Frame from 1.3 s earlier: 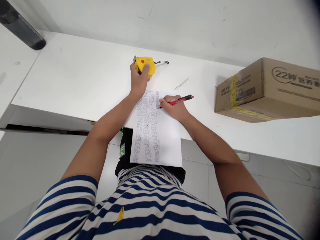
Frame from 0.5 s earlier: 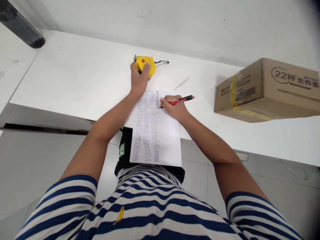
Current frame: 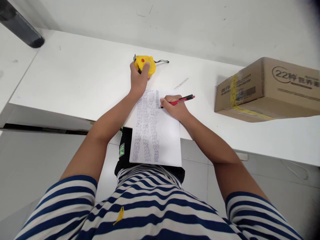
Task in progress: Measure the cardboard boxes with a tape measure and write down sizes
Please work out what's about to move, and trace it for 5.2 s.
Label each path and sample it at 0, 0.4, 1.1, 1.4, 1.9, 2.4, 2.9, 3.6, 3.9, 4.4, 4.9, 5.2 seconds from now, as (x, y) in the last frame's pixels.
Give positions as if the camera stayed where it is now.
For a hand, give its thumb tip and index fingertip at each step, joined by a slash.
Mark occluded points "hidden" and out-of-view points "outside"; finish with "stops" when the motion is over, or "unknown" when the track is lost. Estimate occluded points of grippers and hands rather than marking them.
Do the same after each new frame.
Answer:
yellow tape measure: (145, 65) (143, 64) (235, 123) (276, 132) outside outside outside outside outside outside (243, 151) (246, 153)
red and black pen: (178, 101) (164, 103) (175, 107) stops
cardboard box with yellow tape: (265, 91) (265, 91) (265, 91) (278, 87) (245, 103) (244, 124) stops
left hand: (148, 61)/(143, 56) (148, 58)/(140, 59) (268, 109)/(230, 117) outside/(269, 97) (262, 93)/(238, 90) unknown
right hand: (159, 99)/(171, 107) (160, 95)/(157, 94) (198, 136)/(250, 128) (261, 127)/(304, 119) outside/(305, 114) outside (312, 213)/outside (291, 143)/outside (295, 143)/outside unknown

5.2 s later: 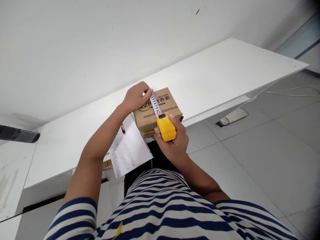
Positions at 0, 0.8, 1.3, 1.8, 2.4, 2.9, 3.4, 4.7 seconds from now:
yellow tape measure: (166, 127) (188, 102) (192, 86) (168, 94) (186, 81) (186, 82) (158, 151) (108, 117)
red and black pen: (123, 129) (123, 129) (123, 129) (123, 129) (123, 129) (123, 129) (123, 129) (129, 124)
left hand: (151, 90)/(148, 96) (139, 113)/(140, 95) (130, 114)/(132, 103) (151, 94)/(149, 108) (141, 99)/(137, 110) (142, 99)/(137, 112) (130, 140)/(131, 147) (112, 119)/(106, 114)
right hand: (156, 130)/(171, 114) (197, 100)/(180, 99) (177, 98)/(192, 80) (164, 110)/(168, 79) (187, 90)/(191, 67) (185, 92)/(193, 66) unknown

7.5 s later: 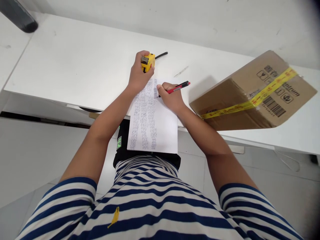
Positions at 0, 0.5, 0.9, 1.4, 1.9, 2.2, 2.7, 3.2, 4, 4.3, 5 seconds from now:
yellow tape measure: (147, 63) (145, 62) (138, 50) (223, 123) outside outside outside outside (223, 129) (246, 108) (303, 141)
red and black pen: (175, 89) (168, 93) (159, 94) stops
left hand: (151, 70)/(149, 57) (150, 68)/(146, 56) (145, 58)/(137, 42) (283, 141)/(276, 112) unknown
right hand: (155, 84)/(168, 95) (155, 85)/(157, 91) (163, 88)/(160, 74) (203, 114)/(210, 106) (268, 140)/outside (287, 162)/outside outside outside (215, 130)/(270, 118) (227, 108)/(275, 97) (273, 127)/(304, 123)

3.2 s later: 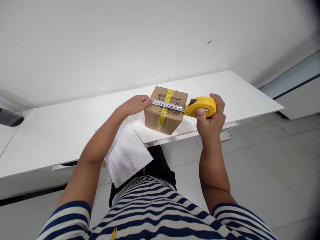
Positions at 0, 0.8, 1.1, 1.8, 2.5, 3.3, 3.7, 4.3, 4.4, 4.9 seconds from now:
yellow tape measure: (201, 107) (166, 137) (169, 119) (198, 127) (189, 123) (189, 105) (187, 104) (185, 104) stops
cardboard box with yellow tape: (166, 110) (166, 110) (166, 110) (161, 110) (151, 113) stops
left hand: (154, 98)/(147, 107) (172, 77)/(169, 84) (173, 85)/(169, 92) (194, 99)/(187, 100) (125, 108)/(132, 105) (135, 100)/(131, 109) (134, 105)/(128, 112) (139, 107)/(131, 114) (139, 107)/(131, 114) (137, 104)/(127, 113)
right hand: (196, 109)/(208, 96) (147, 143)/(172, 123) (150, 127)/(172, 110) (178, 126)/(196, 116) (198, 123)/(181, 117) (183, 116)/(191, 98) (185, 113)/(188, 95) (183, 113)/(186, 94) (183, 113)/(186, 95) (184, 116)/(189, 99)

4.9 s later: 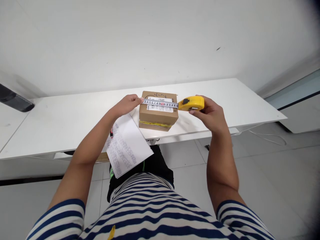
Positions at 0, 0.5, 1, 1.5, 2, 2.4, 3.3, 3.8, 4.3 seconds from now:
yellow tape measure: (192, 103) (151, 152) (112, 155) (120, 126) (126, 107) (128, 107) stops
red and black pen: (111, 133) (111, 133) (111, 133) (111, 133) (124, 122) (133, 119) (129, 119) stops
white paper with handwritten notes: (126, 145) (126, 145) (126, 145) (126, 145) (137, 142) (132, 139) stops
left hand: (146, 99)/(136, 106) (142, 139)/(137, 154) (106, 147)/(111, 145) unknown
right hand: (190, 113)/(196, 98) (150, 159)/(152, 146) (132, 151)/(123, 137) (161, 121)/(164, 112) (140, 117)/(136, 118) (138, 122)/(142, 121) (139, 123)/(143, 126) stops

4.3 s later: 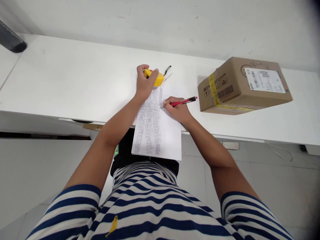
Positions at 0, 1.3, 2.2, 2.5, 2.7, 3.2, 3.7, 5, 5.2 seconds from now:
yellow tape measure: (155, 78) (155, 78) (143, 74) (142, 76) (143, 75) (135, 49) (130, 65) outside outside
red and black pen: (181, 102) (181, 103) (252, 110) (301, 94) (288, 98) (216, 127) (171, 99) (175, 84) (175, 84)
cardboard box with yellow tape: (243, 86) (243, 86) (265, 86) (270, 94) (254, 90) (239, 93) (239, 93) (228, 91) (219, 98)
left hand: (157, 67)/(149, 65) (157, 68)/(149, 68) (142, 67)/(135, 68) (143, 67)/(136, 68) (144, 67)/(136, 66) (124, 26)/(125, 47) (120, 45)/(122, 61) (241, 100)/(242, 71) (212, 113)/(226, 84)
right hand: (162, 103)/(166, 109) (164, 103)/(168, 109) (248, 93)/(273, 83) (287, 84)/(304, 80) (269, 86)/(275, 80) (215, 100)/(211, 91) (167, 104)/(157, 93) outside outside

